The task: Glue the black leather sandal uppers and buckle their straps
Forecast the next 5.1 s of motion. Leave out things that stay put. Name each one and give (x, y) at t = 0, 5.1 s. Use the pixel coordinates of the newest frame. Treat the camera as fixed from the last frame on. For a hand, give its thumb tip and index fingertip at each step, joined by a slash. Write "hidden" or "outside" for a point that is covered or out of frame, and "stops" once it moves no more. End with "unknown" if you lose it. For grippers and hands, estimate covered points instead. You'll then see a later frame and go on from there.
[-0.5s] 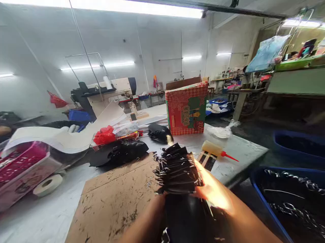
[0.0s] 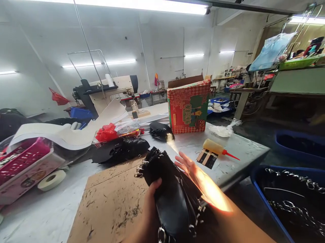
stack of black leather sandal uppers with buckles: (172, 196) (246, 159)
left hand: (163, 178)/(164, 172) (253, 170)/(246, 164)
right hand: (192, 162)/(178, 153) (252, 173)/(241, 161)

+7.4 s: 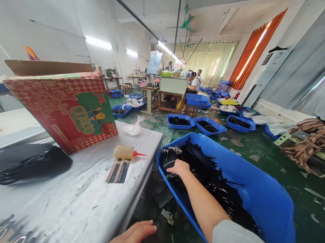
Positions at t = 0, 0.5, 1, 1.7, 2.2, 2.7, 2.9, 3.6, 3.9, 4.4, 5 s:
string-tied bundle of black sandal uppers with buckles: (172, 161) (179, 161) hidden hidden hidden hidden hidden hidden hidden hidden hidden
right hand: (168, 167)/(175, 163) (180, 164)/(181, 162) unknown

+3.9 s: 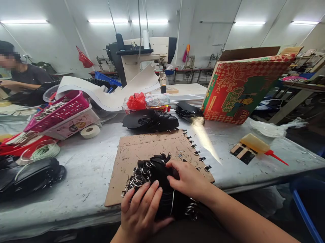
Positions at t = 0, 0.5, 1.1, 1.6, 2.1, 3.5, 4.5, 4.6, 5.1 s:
left hand: (170, 216)/(161, 190) (172, 214)/(161, 188) (173, 215)/(160, 188) (174, 213)/(161, 189) (178, 218)/(165, 182) (164, 213)/(156, 192) (161, 216)/(155, 193) stops
right hand: (170, 177)/(163, 168) (169, 178)/(162, 178) (170, 178)/(161, 172) (164, 181)/(161, 177) (168, 181)/(164, 173) (161, 185)/(159, 173) (162, 186)/(157, 171) (165, 184)/(153, 164) (159, 194)/(157, 182)

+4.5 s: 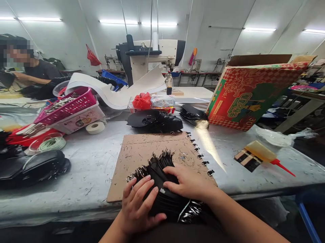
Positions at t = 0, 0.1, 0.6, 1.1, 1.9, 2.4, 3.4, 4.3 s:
string-tied bundle of black sandal uppers with buckles: (165, 190) (165, 191) (165, 191) (164, 191) (165, 186) (165, 183) (163, 176) (161, 155)
left hand: (163, 215)/(158, 191) (163, 216)/(158, 192) (163, 215)/(157, 191) (163, 216)/(155, 194) (176, 210)/(185, 203) (176, 201)/(191, 202) (172, 196)/(185, 179) (149, 186)/(154, 157)
right hand: (165, 185)/(160, 170) (167, 184)/(157, 163) (161, 193)/(160, 181) (167, 183)/(155, 174) (169, 177)/(157, 167) (166, 174)/(159, 174) (166, 137)/(162, 131) (169, 168)/(167, 152)

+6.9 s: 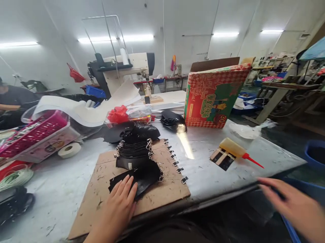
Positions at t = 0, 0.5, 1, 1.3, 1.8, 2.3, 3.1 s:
string-tied bundle of black sandal uppers with buckles: (135, 165) (133, 165) (142, 156) (143, 154) (134, 155) (130, 162) (129, 175)
left hand: (133, 197)/(139, 186) (117, 191)/(125, 192) (130, 168)/(143, 147) (132, 163)/(144, 140) (136, 164)/(139, 143) (126, 164)/(130, 156) (116, 180)/(128, 176)

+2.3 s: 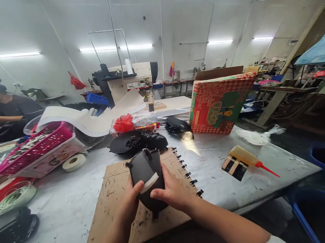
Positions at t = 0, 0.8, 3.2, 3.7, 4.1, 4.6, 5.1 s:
string-tied bundle of black sandal uppers with buckles: (147, 179) (146, 192) (153, 190) (157, 188) (157, 184) (151, 185) (149, 188)
yellow glue bottle with red nozzle: (245, 157) (245, 157) (241, 151) (228, 152) (215, 153) (195, 154) (169, 158)
left hand: (144, 181)/(145, 170) (133, 198)/(143, 192) (147, 184)/(155, 168) (143, 194)/(157, 173) (155, 195)/(158, 165) (158, 195)/(156, 199) (149, 192)/(145, 192)
right hand: (151, 190)/(151, 161) (149, 186)/(146, 164) (239, 156)/(244, 150) unknown

